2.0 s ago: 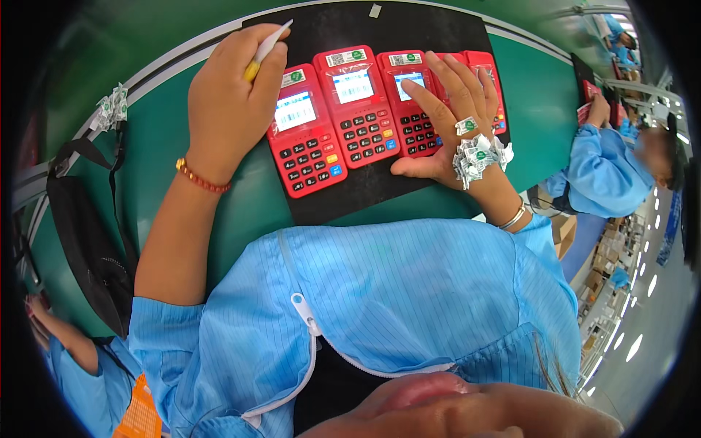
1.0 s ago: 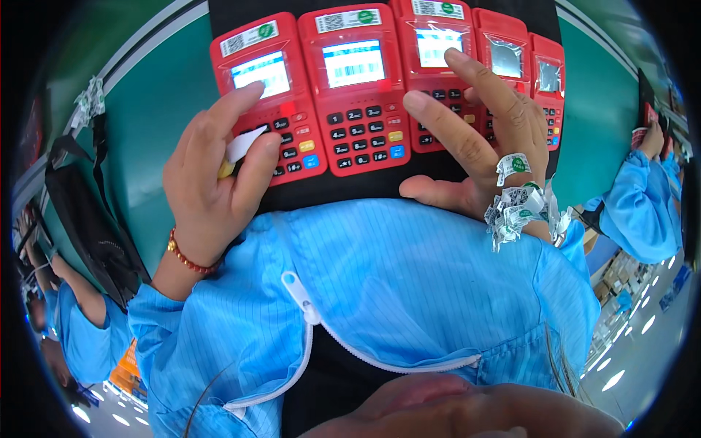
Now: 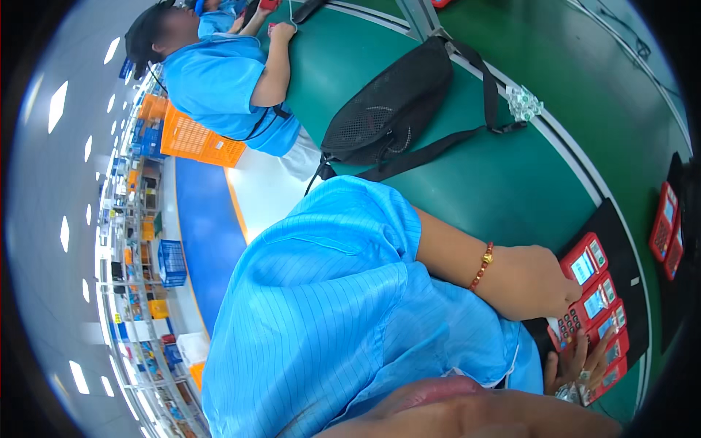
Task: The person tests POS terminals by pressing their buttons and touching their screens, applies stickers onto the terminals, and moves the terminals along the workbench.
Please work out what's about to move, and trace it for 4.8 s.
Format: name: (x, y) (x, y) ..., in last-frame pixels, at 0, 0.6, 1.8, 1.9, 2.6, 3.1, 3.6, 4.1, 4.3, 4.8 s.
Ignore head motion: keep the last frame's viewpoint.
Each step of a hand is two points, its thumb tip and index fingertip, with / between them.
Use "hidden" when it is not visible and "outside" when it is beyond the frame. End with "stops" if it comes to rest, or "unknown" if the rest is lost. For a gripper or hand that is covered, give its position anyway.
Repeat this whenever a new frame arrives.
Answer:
white-tipped tweezers with yellow handle: (553, 325) (553, 318) (513, 310) (513, 311) hidden hidden hidden hidden hidden hidden
left hand: (540, 310)/(548, 300) (536, 310)/(545, 302) (513, 294)/(518, 285) (512, 294)/(518, 286) (605, 279)/(610, 270) (599, 296)/(597, 286) (599, 300)/(597, 289) (609, 305)/(612, 300) (625, 348)/(628, 337) (585, 206)/(595, 217)
right hand: (558, 352)/(588, 328) (561, 348)/(591, 324) (517, 346)/(559, 324) (516, 345)/(558, 323) (572, 341)/(612, 305) (577, 341)/(612, 305) unknown

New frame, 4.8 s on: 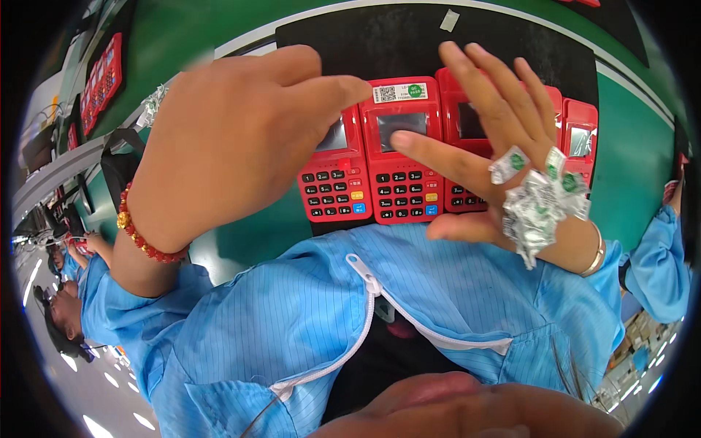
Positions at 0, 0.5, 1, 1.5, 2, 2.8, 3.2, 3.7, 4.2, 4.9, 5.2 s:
white-tipped tweezers with yellow handle: hidden (357, 84) (341, 76) (323, 69) (303, 61) (436, 170) (513, 158) (502, 140) outside (110, 67) (118, 56)
black mat: (444, 109) (444, 109) (444, 109) (444, 109) (444, 109) (576, 152) (620, 171) stops
red POS terminal: (332, 159) (332, 159) (332, 159) (332, 159) (332, 159) (517, 163) (594, 170) stops
red POS terminal: (403, 150) (403, 150) (403, 150) (403, 150) (403, 150) (565, 172) (616, 177) stops
red POS terminal: (469, 137) (469, 137) (469, 137) (469, 137) (469, 137) (617, 170) (634, 171) stops
red POS terminal: (544, 131) (544, 131) (544, 131) (544, 131) (544, 131) (632, 170) (646, 190) stops
red POS terminal: (578, 148) (578, 148) (578, 148) (578, 148) (578, 148) (667, 201) hidden hidden hidden hidden hidden
red POS terminal: hidden hidden hidden hidden hidden outside outside outside outside (196, 4) outside
white and green QR sticker: (400, 93) (400, 93) (459, 168) hidden hidden hidden hidden hidden hidden hidden hidden
white and green QR sticker: (368, 87) (368, 87) (368, 87) (368, 87) (372, 51) hidden hidden hidden hidden hidden hidden
left hand: (320, 108)/(353, 91) (365, 96)/(394, 74) (440, 170)/(479, 118) (259, 128)/(278, 102) (316, 104)/(321, 80) (437, 196)/(450, 113) (517, 178)/(552, 126) (497, 140)/(541, 98) (306, 1)/outside (113, 71)/(116, 76) (126, 59)/(124, 65)
right hand: (433, 243)/(410, 136) (424, 236)/(389, 139) (417, 226)/(411, 132) (336, 240)/(304, 153) (341, 236)/(309, 158) (531, 185)/(539, 117) unknown

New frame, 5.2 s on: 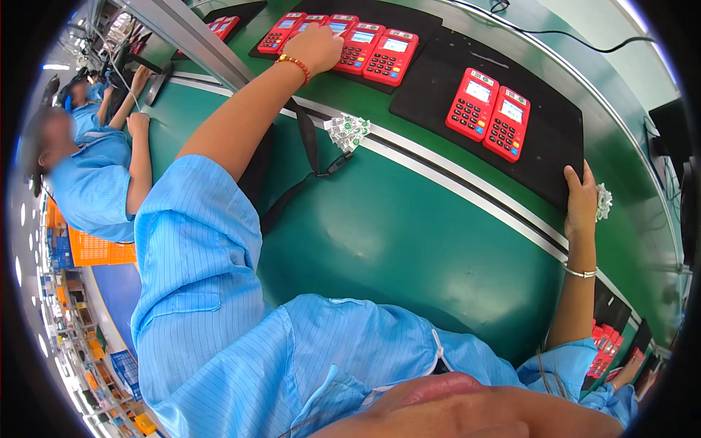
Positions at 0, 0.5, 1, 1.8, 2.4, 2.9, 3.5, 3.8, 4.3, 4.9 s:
white-tipped tweezers with yellow handle: (341, 29) (366, 35) (433, 61) (384, 171) (352, 158) (335, 138) (338, 139) (339, 139) (352, 144) (386, 167)
black mat: (493, 113) (503, 121) (407, 70) stops
red POS terminal: (472, 104) (475, 105) (425, 76) (336, 41) stops
red POS terminal: (507, 124) (515, 126) (455, 97) (332, 64) stops
black mat: (350, 38) (350, 38) (502, 109) (548, 254) (440, 250) (433, 242) (445, 269) (426, 246) stops
red POS terminal: (280, 33) (280, 33) (458, 75) (542, 240) (362, 252) (355, 242) (375, 301) (355, 251) stops
red POS terminal: (307, 30) (307, 30) (492, 104) (564, 284) (401, 285) (394, 272) (412, 323) (394, 277) stops
red POS terminal: (335, 33) (335, 33) (522, 125) (567, 285) (434, 271) (424, 255) (440, 294) stops
red POS terminal: (358, 48) (358, 48) (549, 157) (572, 311) (464, 304) (456, 285) (468, 319) (474, 312) stops
red POS terminal: (391, 57) (391, 57) (581, 178) (588, 319) (505, 308) (500, 289) (511, 316) (515, 304) stops
white and green QR sticker: (400, 34) (400, 34) (568, 137) (581, 252) (506, 242) (501, 239) (513, 268) (521, 268) stops
white and green QR sticker: (368, 26) (368, 26) (534, 117) (554, 235) (467, 232) (460, 224) (476, 255) (485, 255) stops
left hand: (340, 38)/(327, 37) (380, 48)/(362, 42) (441, 75)/(440, 55) (384, 179)/(416, 144) (372, 162)/(379, 142) (355, 141)/(359, 128) unknown
right hand: (570, 165)/(573, 156) (570, 158)/(578, 159) (567, 151)/(562, 147) (561, 286)/(584, 265) (487, 306)/(530, 279) (424, 328)/(485, 294) (417, 328)/(472, 292) (422, 324)/(474, 294) (426, 326)/(477, 294) (458, 327)/(492, 307)

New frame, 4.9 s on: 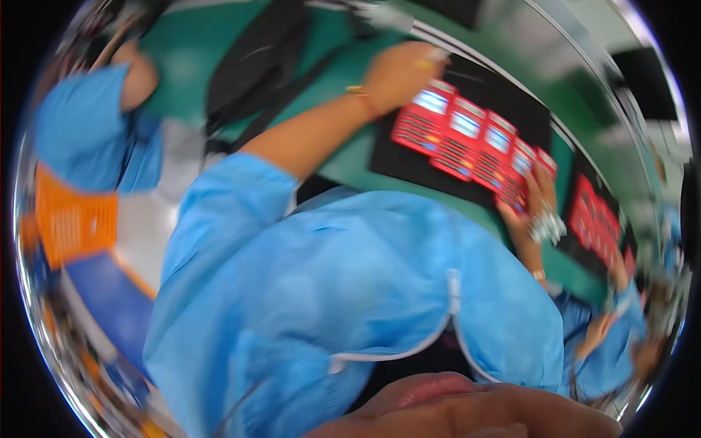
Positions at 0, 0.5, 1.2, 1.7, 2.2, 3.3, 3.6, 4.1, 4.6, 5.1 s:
white-tipped tweezers with yellow handle: (432, 59) (447, 68) (355, 34) (203, 56) (231, 59) (449, 170) (435, 170) (414, 164) (419, 163) (419, 160)
left hand: (440, 68)/(441, 62) (445, 76)/(446, 76) (361, 39)/(357, 26) (213, 52)/(212, 49) (240, 67)/(245, 58) (435, 189)/(456, 152) (430, 175)/(448, 148) (421, 171)/(434, 144) (425, 167)/(437, 141) (398, 157)/(413, 139)
right hand: (500, 201)/(529, 171) (510, 212)/(535, 173) (514, 202)/(530, 173) (519, 201)/(531, 176) (508, 208)/(530, 171) (483, 198)/(516, 145) (481, 189)/(514, 136) (517, 188)/(558, 161) (500, 213)/(521, 173) (503, 197)/(521, 165)

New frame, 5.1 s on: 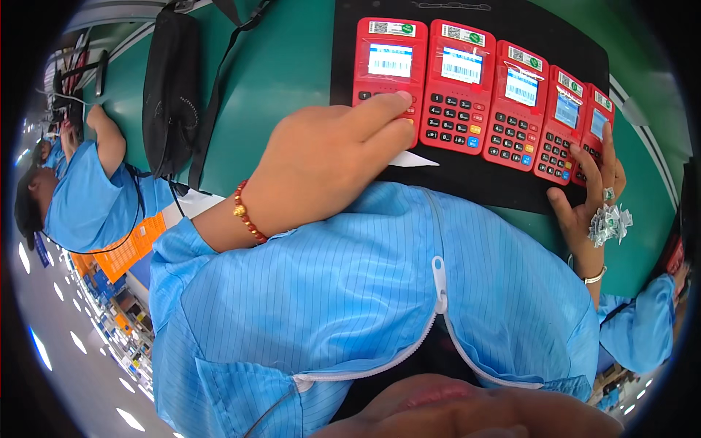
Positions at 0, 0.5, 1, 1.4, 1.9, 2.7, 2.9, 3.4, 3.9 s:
white-tipped tweezers with yellow handle: (409, 160) hidden hidden hidden (436, 135) (457, 140) (421, 147) (380, 169) (327, 80)
left hand: (380, 156)/(393, 132) (453, 147)/(482, 115) (456, 154)/(483, 116) (461, 155)/(482, 118) (396, 134)/(450, 99) (397, 127)/(468, 95) (374, 140)/(437, 103) (374, 157)/(389, 143) (345, 80)/(331, 39)
right hand: (542, 187)/(572, 143) (555, 181)/(579, 139) (556, 184)/(578, 142) (554, 190)/(581, 142) (525, 179)/(557, 130) (521, 209)/(557, 164) (525, 207)/(563, 162) (496, 175)/(541, 138) (453, 171)/(475, 102)

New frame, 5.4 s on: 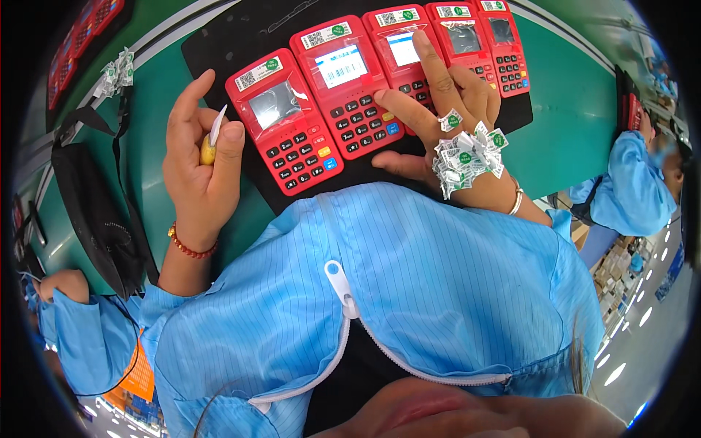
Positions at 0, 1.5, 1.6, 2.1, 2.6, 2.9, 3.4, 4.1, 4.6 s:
white and green QR sticker: (493, 5) (493, 5) (493, 5) (502, 2) (565, 29) hidden hidden hidden hidden
left hand: (239, 120)/(211, 75) (458, 3)/outside outside (485, 4)/outside (548, 36)/(550, 27) (426, 3)/outside (422, 10)/outside (486, 41)/(482, 24) (314, 12)/outside
right hand: (381, 168)/(380, 101) (477, 36)/outside (477, 36)/outside (489, 36)/outside (507, 63)/(503, 18) (486, 99)/(465, 29) (474, 101)/(451, 20) (463, 62)/(453, 13) (422, 109)/(371, 29)

